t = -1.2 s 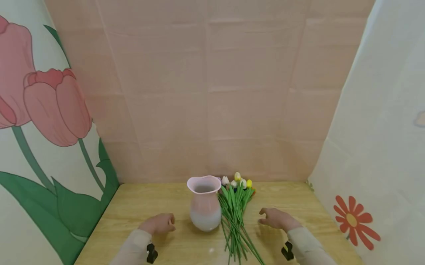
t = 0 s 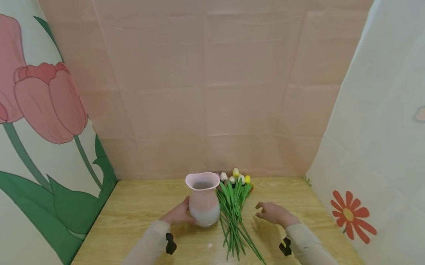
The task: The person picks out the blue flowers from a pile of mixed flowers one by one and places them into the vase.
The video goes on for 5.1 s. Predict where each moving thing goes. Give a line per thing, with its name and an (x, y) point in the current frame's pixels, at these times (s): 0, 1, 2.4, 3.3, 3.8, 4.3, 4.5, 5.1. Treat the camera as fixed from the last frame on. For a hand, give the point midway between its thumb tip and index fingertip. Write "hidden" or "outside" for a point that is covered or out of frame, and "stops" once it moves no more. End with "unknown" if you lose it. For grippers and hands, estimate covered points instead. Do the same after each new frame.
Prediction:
purple open-petaled flower: hidden hidden (215, 178) (215, 178) (215, 178) (215, 179) (214, 179) (212, 169)
right hand: (267, 212) (267, 212) (266, 212) (252, 208) (242, 214) (242, 211) (242, 208) (248, 194)

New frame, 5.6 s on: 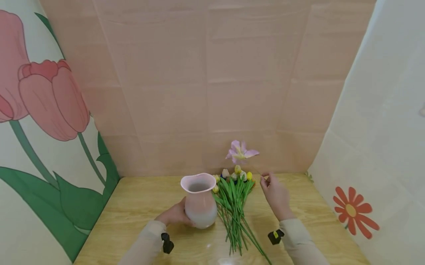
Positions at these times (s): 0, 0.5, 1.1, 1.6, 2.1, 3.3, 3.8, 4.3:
purple open-petaled flower: (241, 155) (263, 170) (266, 183) stops
white tulip: hidden hidden hidden hidden hidden hidden (228, 192) (228, 172)
right hand: (273, 178) (289, 187) (293, 201) (294, 211) (271, 194) (243, 214) (244, 204) (253, 189)

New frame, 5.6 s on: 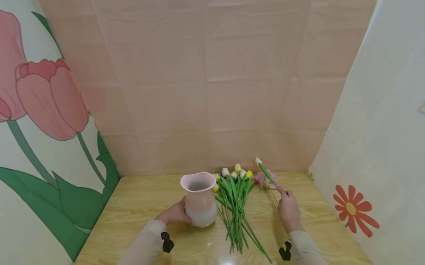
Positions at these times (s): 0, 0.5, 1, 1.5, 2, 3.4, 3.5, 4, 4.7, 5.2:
white tulip: (272, 181) (275, 191) stops
white tulip: hidden hidden hidden hidden hidden (242, 190) (243, 190) (249, 180) (267, 164) (281, 182)
right hand: (291, 192) (293, 204) (293, 208) (269, 192) (250, 202) (256, 199) (256, 199) (261, 188) (278, 174) (292, 186)

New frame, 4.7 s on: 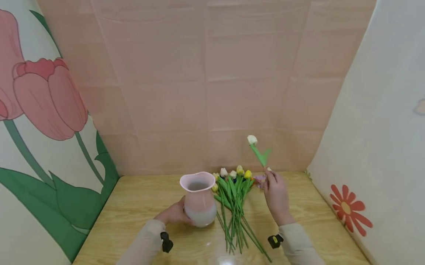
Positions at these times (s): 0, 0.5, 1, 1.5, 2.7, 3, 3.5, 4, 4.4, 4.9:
white tulip: (264, 163) (278, 181) (279, 192) (279, 196) (279, 192) stops
pale yellow tulip: (240, 171) (240, 171) (240, 171) (240, 171) (240, 171) (239, 177) (240, 184) (245, 171) (256, 161) (270, 168)
right hand: (276, 174) (290, 186) (292, 197) (291, 207) (244, 202) (246, 204) (254, 198) (260, 184) (272, 176) (285, 181)

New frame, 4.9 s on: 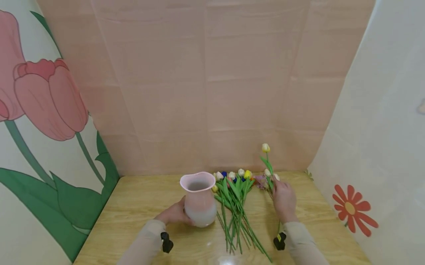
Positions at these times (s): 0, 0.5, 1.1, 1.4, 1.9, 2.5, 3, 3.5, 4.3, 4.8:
pale yellow tulip: (270, 169) (274, 189) (275, 191) (272, 186) stops
white tulip: (232, 176) (232, 176) (232, 176) (232, 176) (232, 176) (237, 191) (238, 191) (239, 189) (254, 167) (278, 173)
right hand: (285, 181) (287, 196) (288, 202) (278, 188) (253, 197) (250, 205) (253, 204) (253, 197) (269, 180) (291, 182)

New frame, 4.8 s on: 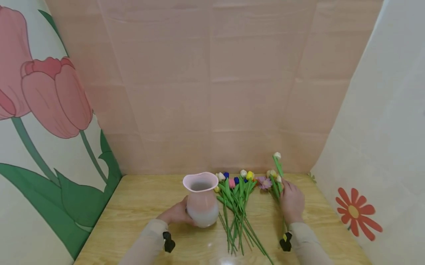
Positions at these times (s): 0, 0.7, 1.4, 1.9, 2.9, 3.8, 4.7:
white tulip: (281, 174) (291, 196) stops
bright yellow tulip: (250, 176) (250, 176) (250, 176) (250, 176) (243, 185) (275, 161) (288, 190)
right hand: (294, 184) (306, 212) (279, 180) (255, 193) (258, 197) (289, 175) (298, 201)

